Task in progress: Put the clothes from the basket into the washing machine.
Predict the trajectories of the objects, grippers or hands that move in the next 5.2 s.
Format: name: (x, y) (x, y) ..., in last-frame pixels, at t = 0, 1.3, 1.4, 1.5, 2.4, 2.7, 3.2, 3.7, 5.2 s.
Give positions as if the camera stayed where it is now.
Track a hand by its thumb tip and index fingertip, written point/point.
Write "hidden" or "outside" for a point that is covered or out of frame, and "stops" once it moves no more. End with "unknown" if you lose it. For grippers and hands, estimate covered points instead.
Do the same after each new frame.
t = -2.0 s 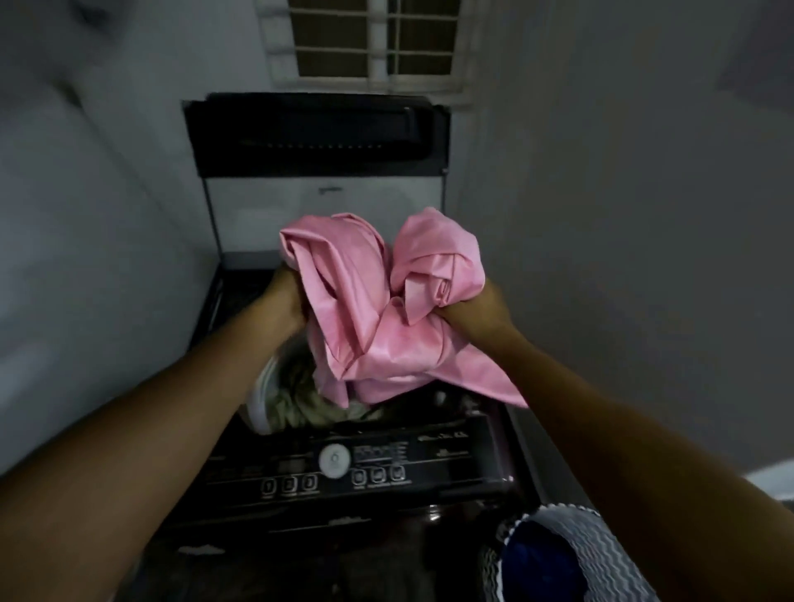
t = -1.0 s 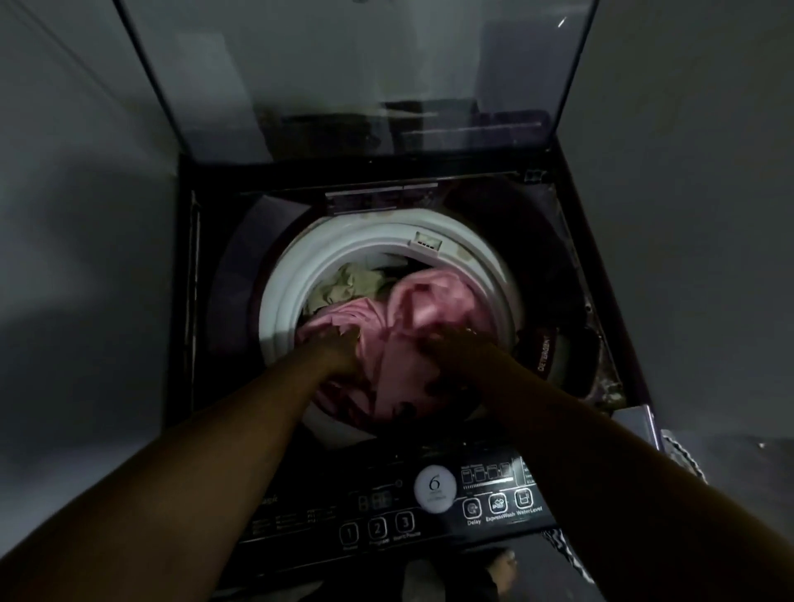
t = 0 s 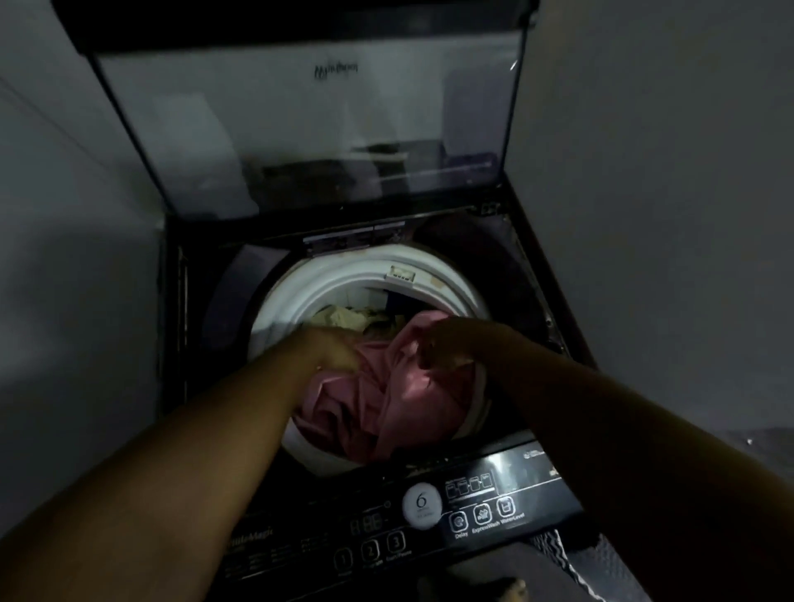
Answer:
dark blue satin cloth: (578, 485) (578, 485) (578, 485) (578, 485) (588, 488) (598, 506) (712, 526) outside (446, 296)
left hand: (380, 376)/(366, 355) (666, 499)/(667, 475) (641, 501)/(638, 477) (616, 499)/(614, 478) (600, 503)/(589, 493) (588, 489)/(594, 483) (676, 531)/(662, 464) outside (366, 259)/(359, 251)
right hand: (425, 362)/(424, 347) (701, 524)/(698, 496) (672, 527)/(672, 502) (642, 524)/(645, 501) (573, 513)/(601, 482) (619, 520)/(612, 509) (756, 531)/(756, 525) outside (567, 265)/(536, 270)

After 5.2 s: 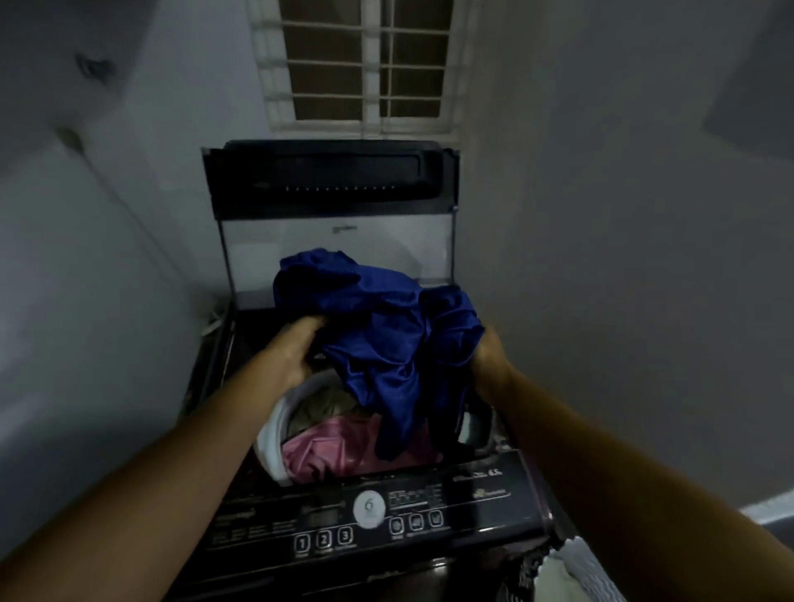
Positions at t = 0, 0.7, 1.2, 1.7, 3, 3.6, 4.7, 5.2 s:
dark blue satin cloth: (385, 338) (357, 398) (360, 406) (362, 412) (400, 419) stops
off-white garment: (558, 583) (558, 583) (558, 583) (558, 583) (558, 583) (558, 583) outside outside
left hand: (343, 317)/(342, 317) (343, 414)/(339, 371) unknown
right hand: (465, 330)/(447, 333) (369, 396)/(373, 369) unknown

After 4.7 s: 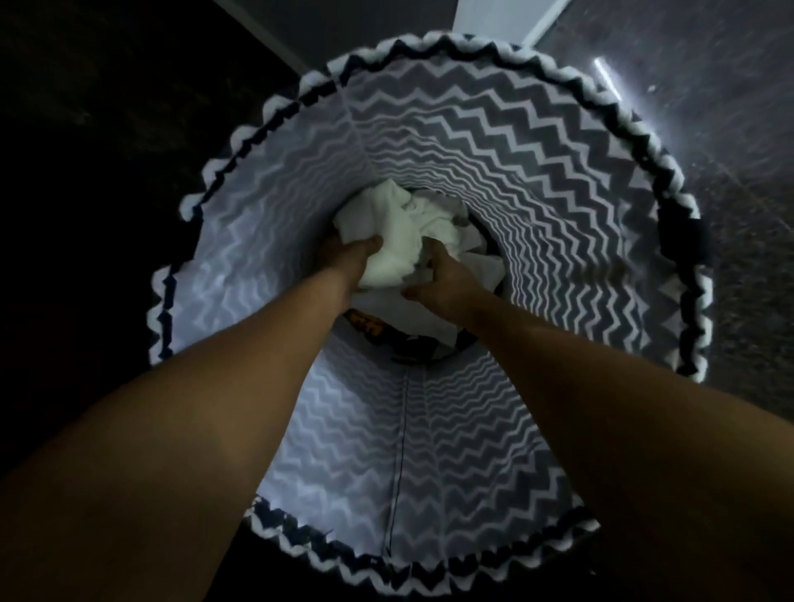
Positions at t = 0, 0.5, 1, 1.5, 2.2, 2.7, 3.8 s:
off-white garment: (403, 248) (420, 263) hidden hidden hidden hidden hidden
left hand: (382, 233)/(352, 226) (369, 164)/(359, 214) unknown
right hand: (412, 296)/(428, 249) (456, 293)/(458, 267) unknown

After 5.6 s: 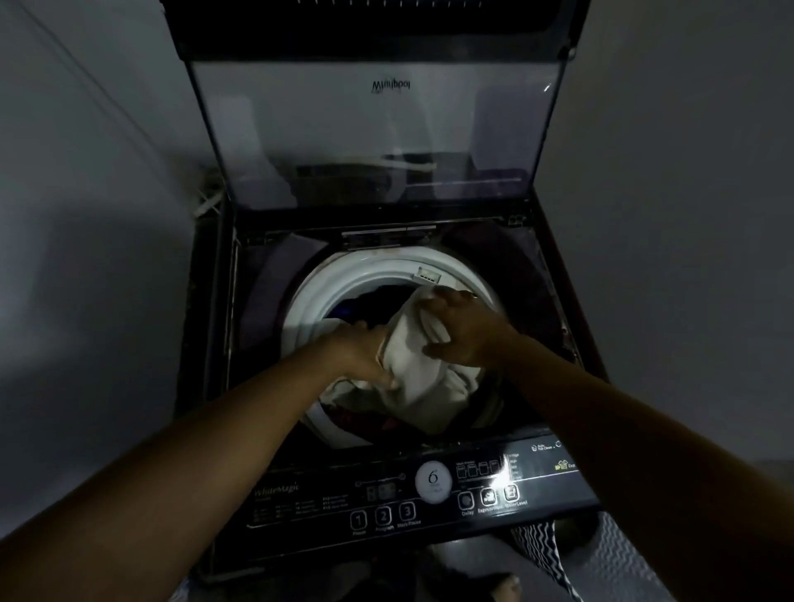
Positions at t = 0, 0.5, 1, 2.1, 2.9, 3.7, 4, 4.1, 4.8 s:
off-white garment: (416, 366) (407, 383) (409, 391) (433, 366) stops
khaki shirt with orange print: (534, 500) (534, 500) (534, 500) (534, 500) (534, 500) (536, 511) (557, 520) (567, 520) (750, 547)
left hand: (396, 390)/(390, 334) (382, 405)/(371, 386) (384, 399)/(365, 378) (762, 451)/(743, 418) (602, 511)/(589, 491) (538, 517)/(528, 511) (568, 519)/(568, 521) (582, 514)/(580, 520) (708, 524)/(729, 513)

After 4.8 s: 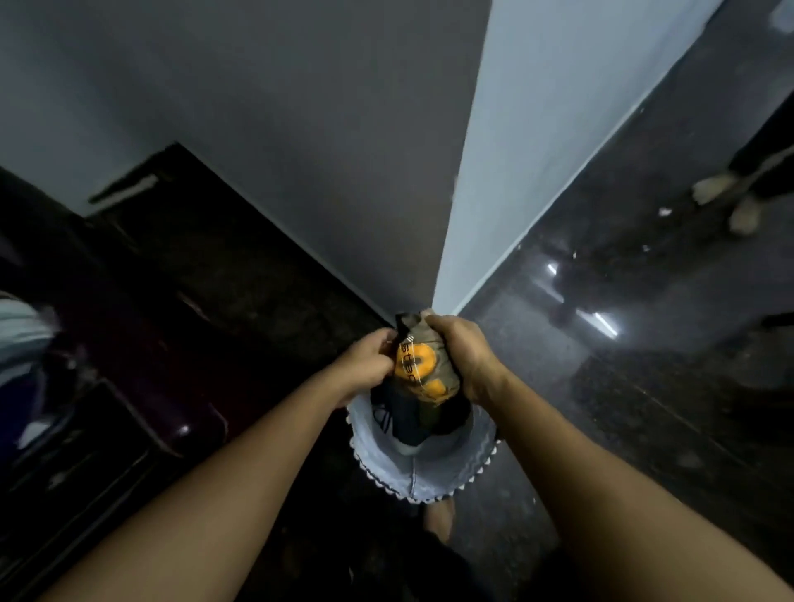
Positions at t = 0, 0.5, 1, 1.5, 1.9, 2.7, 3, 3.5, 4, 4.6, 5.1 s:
khaki shirt with orange print: (422, 366) (313, 261) outside outside outside outside outside stops
left hand: (390, 371)/(410, 344) (346, 302)/(339, 281) outside outside outside outside/(2, 457) outside outside (350, 307)/(350, 283) (421, 396)/(418, 383) (415, 392)/(411, 379)
right hand: (423, 318)/(418, 330) (179, 68)/(219, 88) outside outside outside (6, 479)/(24, 429) outside (42, 244)/(65, 207) (380, 310)/(380, 288) (436, 395)/(439, 389) (430, 397)/(439, 384)

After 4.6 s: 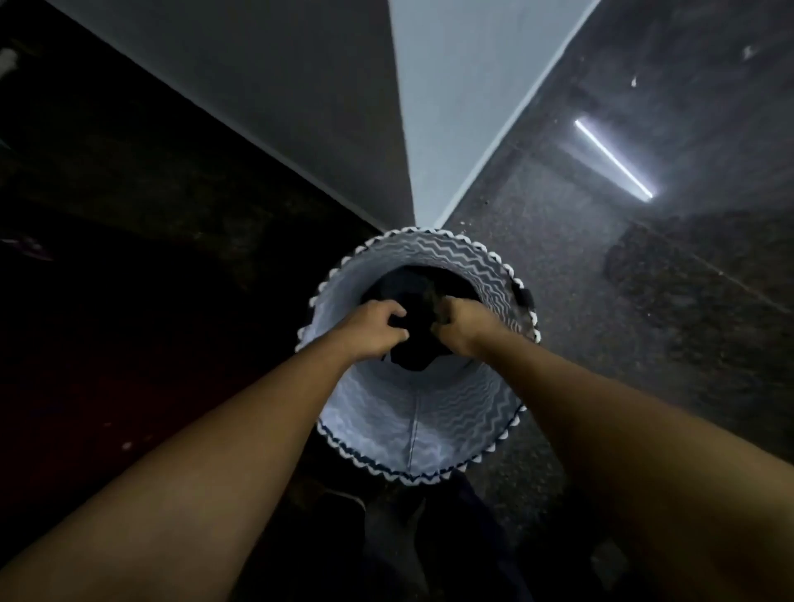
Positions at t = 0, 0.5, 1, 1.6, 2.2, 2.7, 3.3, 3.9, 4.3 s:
dark olive green garment: (431, 304) (431, 304) (437, 311) (431, 327) (350, 322) hidden hidden hidden outside
left hand: (409, 333)/(405, 312) (410, 313)/(404, 296) (420, 316)/(416, 311) (415, 325)/(407, 291) (108, 510)/(206, 332) unknown
right hand: (432, 329)/(437, 316) (431, 317)/(442, 298) (440, 318)/(447, 316) (424, 286)/(414, 302) (501, 291)/(463, 221) unknown

